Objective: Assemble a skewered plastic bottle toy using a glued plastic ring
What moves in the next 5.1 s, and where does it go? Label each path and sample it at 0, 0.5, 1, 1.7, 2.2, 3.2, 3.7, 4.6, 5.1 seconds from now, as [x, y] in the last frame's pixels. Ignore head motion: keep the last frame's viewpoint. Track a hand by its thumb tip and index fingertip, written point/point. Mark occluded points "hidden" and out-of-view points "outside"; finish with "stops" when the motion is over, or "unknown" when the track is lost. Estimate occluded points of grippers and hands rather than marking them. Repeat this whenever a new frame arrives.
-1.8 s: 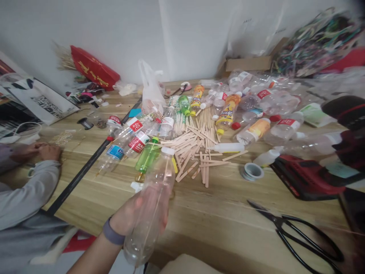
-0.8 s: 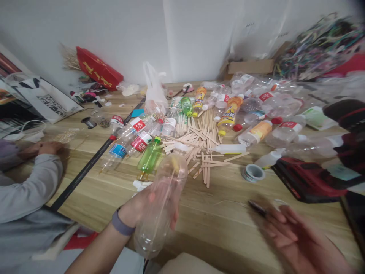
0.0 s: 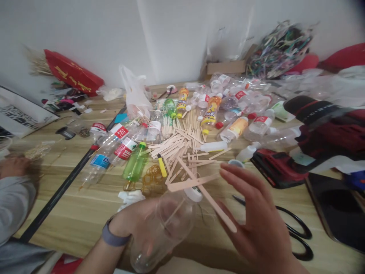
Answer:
clear plastic bottle toy with wooden skewer: [164, 227] [160, 197] [169, 194] [166, 170] [163, 173] [165, 176] stops
white plastic ring: [215, 183] [195, 177] [195, 177] [195, 177] [195, 177] [195, 177] [195, 177] hidden hidden
left hand: [150, 251]/[181, 215] [152, 198]/[177, 182] [163, 186]/[183, 185] [164, 157]/[168, 162] [156, 163]/[161, 163] [154, 167]/[162, 162] [151, 168]/[162, 161] stops
right hand: [219, 197]/[217, 173] [207, 188]/[202, 176] [190, 186]/[186, 192] [190, 206]/[188, 212] [185, 226]/[192, 240] [193, 224]/[190, 245] [195, 224]/[191, 246] [194, 227]/[193, 246] [193, 233]/[198, 247]

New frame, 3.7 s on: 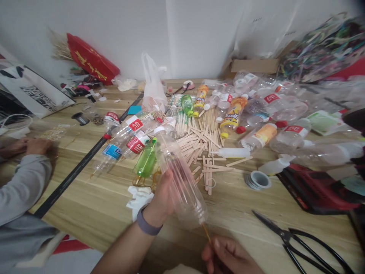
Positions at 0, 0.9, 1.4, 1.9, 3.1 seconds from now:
right hand: [211, 238]/[203, 259] [210, 242]/[204, 260] [209, 249]/[210, 262] [215, 260]/[217, 263] [210, 252]/[212, 267]

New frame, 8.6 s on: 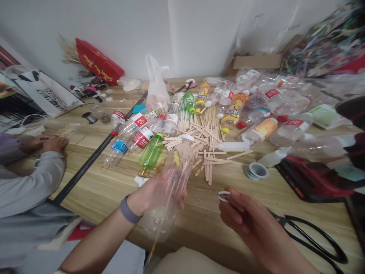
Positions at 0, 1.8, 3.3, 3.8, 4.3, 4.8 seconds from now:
clear plastic bottle toy with wooden skewer: [170, 189] [165, 186] [186, 158] [186, 163] stops
white plastic ring: [224, 196] hidden [221, 166] stops
left hand: [167, 174]/[186, 179] [161, 174]/[181, 176] [186, 150]/[187, 152] [182, 155]/[186, 153] stops

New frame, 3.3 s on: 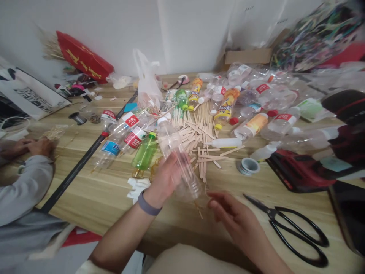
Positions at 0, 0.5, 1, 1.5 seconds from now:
left hand: [178, 150]/[179, 152] [174, 156]/[178, 153] stops
right hand: [209, 202]/[208, 196] [205, 206]/[210, 222] [206, 207]/[208, 224] [208, 204]/[209, 226]

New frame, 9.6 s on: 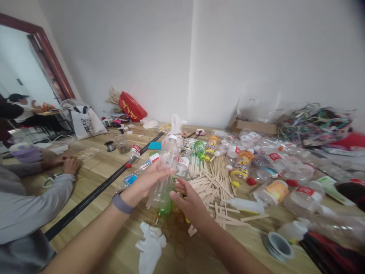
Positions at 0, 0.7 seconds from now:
clear plastic bottle toy with wooden skewer: [164, 172] [200, 195]
left hand: [175, 168]/[173, 161] [158, 165]/[157, 157]
right hand: [171, 192]/[175, 179] [218, 229]/[212, 201]

